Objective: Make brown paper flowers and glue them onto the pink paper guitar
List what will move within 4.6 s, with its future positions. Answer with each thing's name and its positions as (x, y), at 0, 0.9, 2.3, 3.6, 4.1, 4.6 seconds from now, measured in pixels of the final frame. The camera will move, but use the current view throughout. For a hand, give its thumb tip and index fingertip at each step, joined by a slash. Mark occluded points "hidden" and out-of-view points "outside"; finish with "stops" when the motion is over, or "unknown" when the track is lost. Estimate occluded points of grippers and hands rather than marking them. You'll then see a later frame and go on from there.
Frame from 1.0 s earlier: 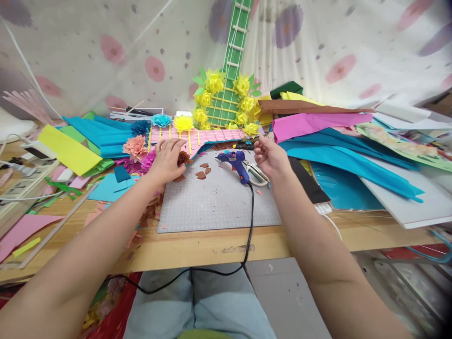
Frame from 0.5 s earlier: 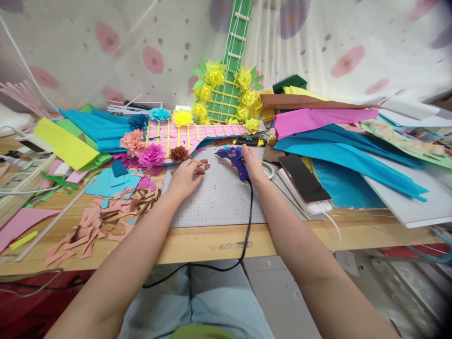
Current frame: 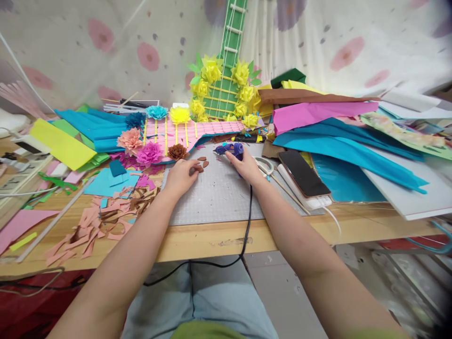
blue hot glue gun: (232, 149) (233, 148) (227, 158) (227, 157) (232, 148) (232, 147)
left hand: (196, 172)/(202, 165) (193, 167)/(193, 157) (200, 167)/(188, 155) (201, 170)/(191, 157) (202, 168)/(192, 158) (199, 161)/(190, 159)
right hand: (225, 153)/(231, 151) (226, 155)/(231, 157) (221, 165)/(230, 171) (221, 164)/(230, 171) (223, 153)/(230, 154) (230, 145)/(238, 141)

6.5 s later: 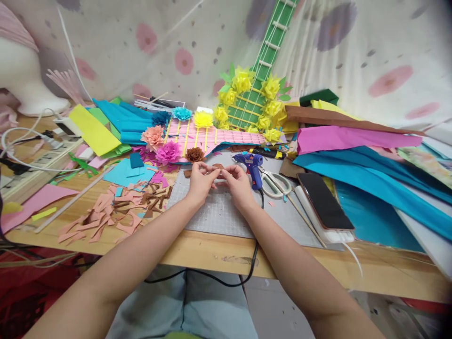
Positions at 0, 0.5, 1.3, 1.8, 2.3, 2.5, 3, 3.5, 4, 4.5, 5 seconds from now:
small brown paper leaf: (218, 168) (218, 157) (204, 157) (201, 158) (201, 157) (201, 157) (202, 156) hidden hidden hidden hidden
left hand: (222, 168)/(205, 166) (210, 162)/(204, 138) (198, 154)/(192, 131) (197, 154)/(191, 133) (197, 153)/(192, 134) (197, 153)/(191, 135) (197, 153)/(192, 135) (199, 152)/(201, 140) (206, 177)/(215, 175) (207, 173)/(211, 164) (210, 174)/(214, 165)
right hand: (220, 168)/(226, 171) (221, 159)/(223, 157) (207, 160)/(208, 159) (201, 159)/(205, 160) (200, 158)/(202, 159) (201, 156)/(203, 159) (205, 153)/(206, 153) (225, 138)/(225, 138) (275, 147)/(276, 155) (247, 160)/(247, 166) (241, 165)/(247, 164)

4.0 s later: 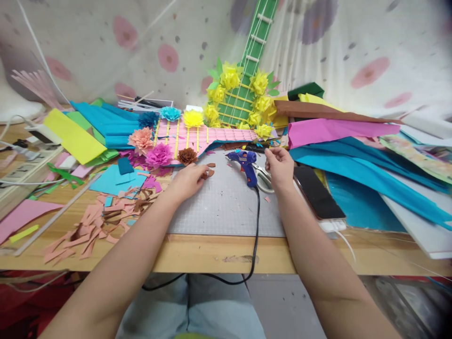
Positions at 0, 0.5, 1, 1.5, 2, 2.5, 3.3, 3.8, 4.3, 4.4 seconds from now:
blue hot glue gun: (246, 161) (245, 159) (244, 158) (244, 159) (246, 159) (246, 159) (245, 158) (241, 162) (238, 166) (237, 166)
left hand: (200, 179)/(209, 176) (201, 175)/(205, 165) (204, 176)/(207, 166) (199, 174)/(207, 162) (207, 174)/(205, 159) (204, 166)/(199, 153) (210, 173)/(203, 162) stops
right hand: (267, 145)/(268, 152) (240, 159)/(240, 164) (235, 164)/(240, 162) (235, 164)/(241, 163) (230, 172)/(228, 161) (221, 184)/(210, 166) (235, 165)/(246, 156) (235, 171)/(236, 172) (232, 174)/(237, 174) (233, 175)/(238, 175)

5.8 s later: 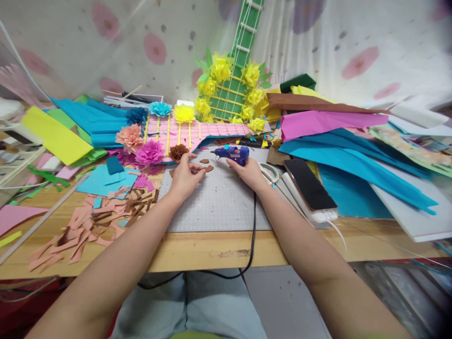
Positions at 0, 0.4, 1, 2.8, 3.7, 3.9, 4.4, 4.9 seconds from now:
small brown paper leaf: (208, 169) (206, 167) (200, 161) hidden (189, 152) stops
left hand: (205, 171)/(197, 159) (205, 169)/(193, 161) (202, 160)/(193, 158) (181, 153)/(177, 137) (180, 153)/(174, 137) (180, 153)/(174, 137) (180, 153)/(175, 140) (180, 153)/(176, 141)
right hand: (226, 160)/(231, 163) (235, 153)/(248, 141) (201, 164)/(205, 164) unknown

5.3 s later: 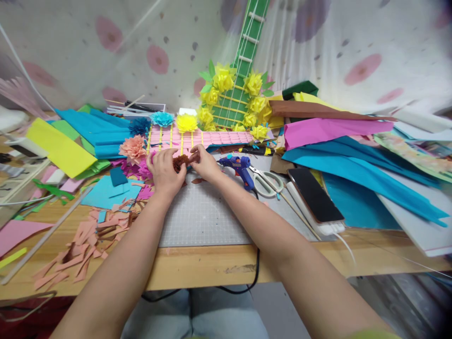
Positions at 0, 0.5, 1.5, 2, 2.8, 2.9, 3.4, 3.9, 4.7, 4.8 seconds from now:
blue hot glue gun: (240, 165) (240, 165) (240, 165) (240, 165) (237, 161) (236, 161) (236, 162) (249, 155) (228, 160) (228, 160)
left hand: (183, 164)/(179, 151) (183, 164)/(179, 151) (184, 164)/(179, 151) (183, 164)/(180, 151) (198, 183)/(205, 169) (199, 182)/(206, 170) (201, 179)/(204, 165) (204, 181)/(204, 166) (204, 180)/(202, 169) (205, 181)/(203, 170)
right hand: (193, 164)/(191, 154) (188, 166)/(192, 155) (188, 164)/(195, 154) (220, 148)/(226, 144) (230, 170)/(236, 169) (231, 170)/(236, 170) (231, 169)/(237, 171) (239, 160)/(240, 163) (223, 164)/(226, 163) (223, 164)/(226, 163)

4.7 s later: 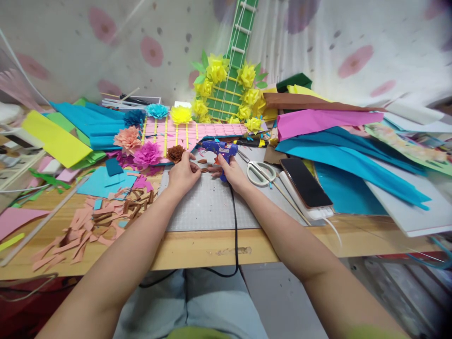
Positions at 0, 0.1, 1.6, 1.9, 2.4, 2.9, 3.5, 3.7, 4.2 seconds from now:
blue hot glue gun: (222, 151) (222, 151) (228, 149) (228, 150) (227, 150) (233, 148) (232, 158) (230, 160) (229, 161)
right hand: (216, 154)/(219, 154) (216, 154)/(219, 154) (211, 165)/(223, 154) (212, 164)/(222, 154) (215, 166)/(222, 155) (226, 160)/(229, 152) (228, 164)/(235, 174) (225, 166)/(235, 176) (224, 168)/(234, 177)

